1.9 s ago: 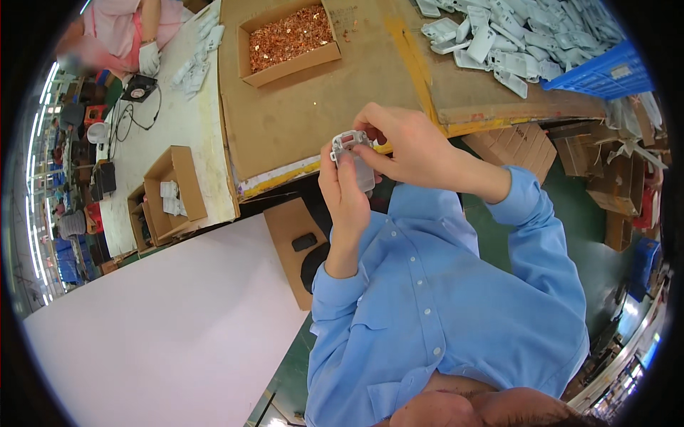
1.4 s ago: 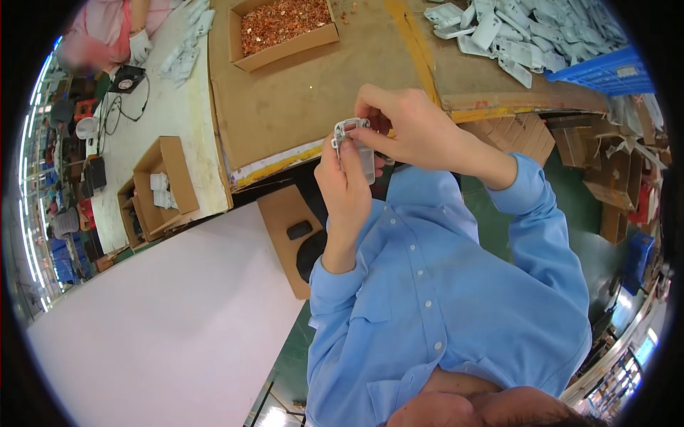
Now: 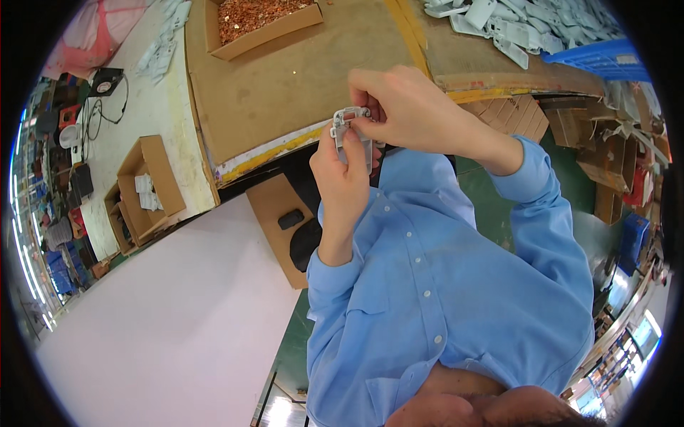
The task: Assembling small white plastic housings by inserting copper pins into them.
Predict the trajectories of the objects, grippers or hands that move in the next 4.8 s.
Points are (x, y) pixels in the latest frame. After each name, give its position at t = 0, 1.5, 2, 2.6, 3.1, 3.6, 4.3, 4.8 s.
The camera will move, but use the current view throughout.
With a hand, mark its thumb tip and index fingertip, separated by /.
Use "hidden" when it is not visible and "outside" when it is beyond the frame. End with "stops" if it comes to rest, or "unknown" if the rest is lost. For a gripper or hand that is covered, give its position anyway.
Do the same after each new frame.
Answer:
white plastic housing: (354, 136) (149, 80) stops
white plastic housing: hidden outside (288, 174) (299, 174) (308, 162) (350, 133) (361, 141) (365, 142)
left hand: (353, 128)/(356, 116) (241, 78)/(253, 76) (270, 164)/(278, 152) (287, 163)/(293, 155) (300, 147)/(310, 143) (346, 135)/(349, 114) (362, 147)/(362, 118) (358, 139)/(369, 125)
right hand: (359, 117)/(371, 103) (366, 18)/(371, 12) (251, 45)/(251, 39) (248, 20)/(249, 17) (270, 11)/(274, 9) (374, 116)/(370, 110) (363, 125)/(371, 113) (370, 130)/(381, 116)

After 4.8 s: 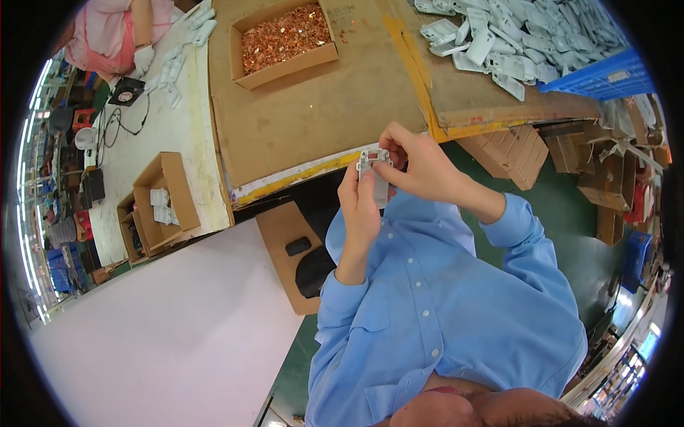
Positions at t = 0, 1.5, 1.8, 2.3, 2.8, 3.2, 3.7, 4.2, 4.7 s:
white plastic housing: (375, 174) (373, 171) (289, 146) (186, 100) (176, 83) (176, 83) (176, 83) hidden hidden
white plastic housing: hidden hidden hidden hidden (329, 71) (286, 185) (302, 195) (321, 176) (352, 151)
left hand: (368, 171)/(379, 158) (374, 168)/(378, 163) (289, 152)/(289, 151) (187, 105)/(187, 110) (299, 115)/(265, 87) (276, 188)/(284, 158) (286, 199)/(302, 171) (302, 176)/(321, 152) (327, 145)/(355, 132)
right hand: (380, 164)/(390, 151) (382, 160)/(390, 147) (367, 115)/(370, 108) (429, 13)/(423, 8) (340, 63)/(334, 55) (271, 57)/(269, 55) (271, 49)/(266, 49) (298, 50)/(300, 47) (370, 146)/(375, 138)

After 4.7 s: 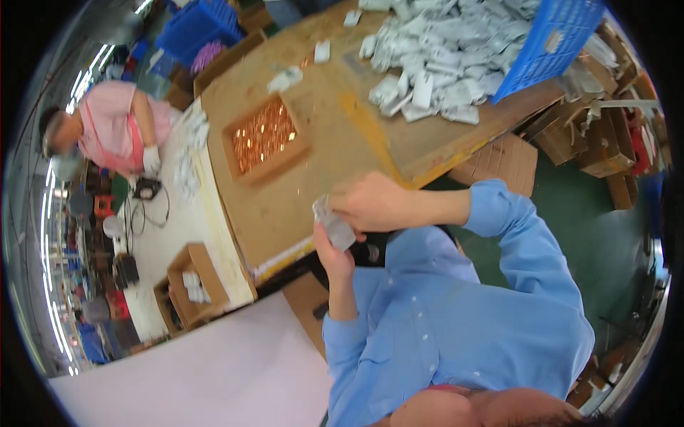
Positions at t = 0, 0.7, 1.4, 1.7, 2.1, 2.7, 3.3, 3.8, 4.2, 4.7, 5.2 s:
white plastic housing: (335, 224) (353, 233) (358, 234) (358, 234) (360, 233) (360, 230) (352, 232) (223, 216) (189, 206) (194, 196) (194, 196)
white plastic housing: (383, 91) (383, 91) (383, 91) (383, 91) (383, 91) (383, 91) (383, 91) (362, 134) (344, 171) (324, 216) (377, 243)
left hand: (313, 224)/(334, 208) (333, 226)/(354, 212) (356, 233)/(361, 219) (349, 226)/(361, 219) (352, 224)/(365, 220) (358, 221)/(366, 218) (352, 226)/(356, 223) (223, 224)/(228, 230) (198, 203)/(193, 209) (323, 224)/(286, 204) (358, 253)/(356, 237)
right hand: (343, 218)/(346, 211) (356, 217)/(360, 214) (363, 217)/(365, 206) (356, 223)/(358, 209) (357, 219)/(361, 207) (361, 217)/(364, 204) (353, 218)/(354, 207) (372, 105)/(368, 95) (376, 96)/(371, 90) (303, 210)/(300, 205) (267, 135)/(267, 133)

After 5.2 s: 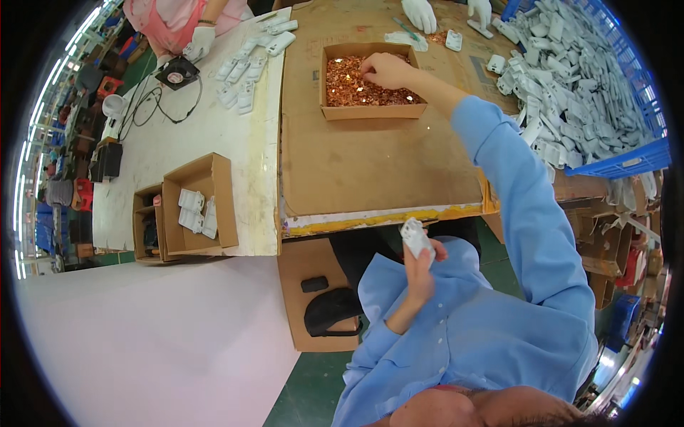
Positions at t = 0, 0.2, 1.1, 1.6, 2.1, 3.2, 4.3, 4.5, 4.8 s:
white plastic housing: (417, 241) (432, 234) (426, 207) (456, 213) (456, 219) (448, 224) (322, 174) (261, 148) (239, 115)
white plastic housing: (496, 64) (496, 64) (496, 64) (496, 64) (496, 64) (496, 64) (496, 64) (490, 67) (479, 73)
left hand: (422, 247)/(420, 230) (440, 240)/(435, 223) (434, 207)/(433, 191) (460, 213)/(457, 195) (456, 220)/(459, 202) (452, 218)/(455, 211) (320, 193)/(315, 191) (261, 157)/(255, 160) (242, 124)/(230, 130)
right hand: (365, 80)/(363, 77) (364, 87)/(365, 84) (472, 194)/(470, 189) (474, 207)/(472, 202) (469, 211)/(476, 198) (462, 217)/(470, 210) (449, 132)/(448, 120) (489, 78)/(483, 63) (488, 70)/(486, 64)

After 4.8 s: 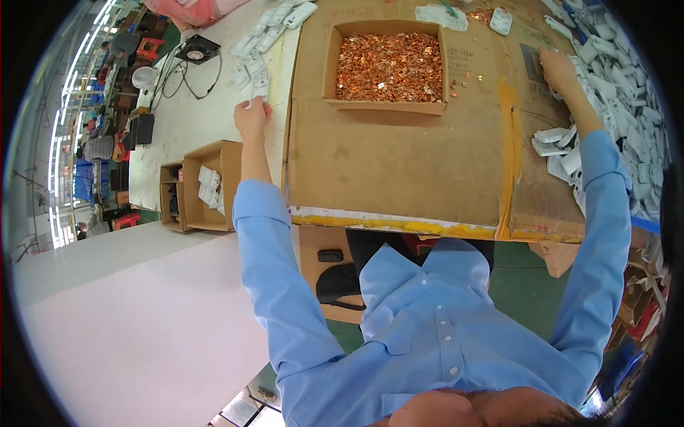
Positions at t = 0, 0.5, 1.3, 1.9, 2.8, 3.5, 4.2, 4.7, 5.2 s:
white plastic housing: (530, 73) (492, 83) (405, 245) (422, 244) (405, 243) (389, 239) (417, 221) (438, 238) (435, 249)
left hand: (260, 97)/(250, 101) (344, 137)/(324, 114) (412, 256)/(406, 230) (431, 252)/(419, 227) (413, 251)/(403, 226) (398, 245)/(390, 224) (420, 233)/(419, 196) (443, 245)/(446, 213) (433, 248)/(445, 221)
right hand: (546, 62)/(544, 54) (508, 75)/(500, 62) (405, 44)/(399, 43) (415, 39)/(417, 35) (400, 47)/(397, 45) (393, 46)/(398, 41) (424, 214)/(426, 207) (448, 234)/(451, 229) (444, 238)/(456, 226)

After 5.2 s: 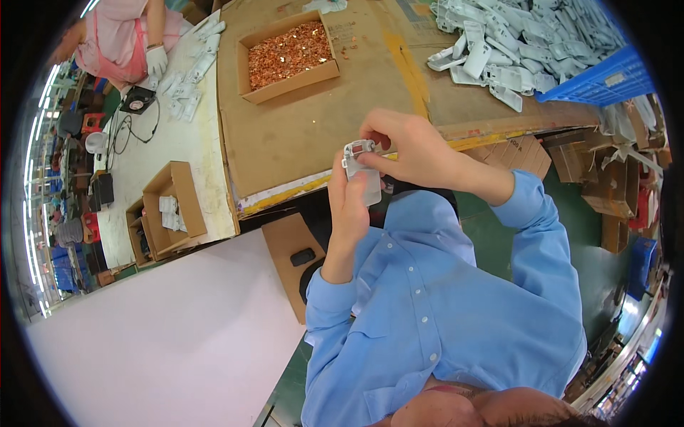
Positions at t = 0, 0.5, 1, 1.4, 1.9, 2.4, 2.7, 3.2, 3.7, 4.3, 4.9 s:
white plastic housing: (363, 171) (367, 171) (366, 176) (367, 178) (357, 177) (211, 146) (194, 123) (189, 106) stops
white plastic housing: hidden hidden hidden hidden hidden hidden hidden (408, 14) (268, 168) (298, 186) (308, 167)
left hand: (363, 172)/(366, 149) (357, 161)/(371, 153) (360, 166)/(371, 159) (367, 169)/(374, 159) (358, 169)/(362, 162) (209, 144)/(212, 151) (190, 126)/(187, 131) (234, 107)/(217, 100) (272, 163)/(260, 157) (292, 183)/(303, 168) (308, 165)/(307, 152)
right hand: (367, 157)/(371, 141) (368, 154)/(376, 144) (366, 159)/(376, 148) (372, 162)/(377, 149) (365, 161)/(370, 148) (425, 30)/(413, 8) (443, 34)/(429, 10) (408, 21)/(401, 4) (285, 94)/(286, 85) (290, 43)/(288, 40) (303, 125)/(303, 121)

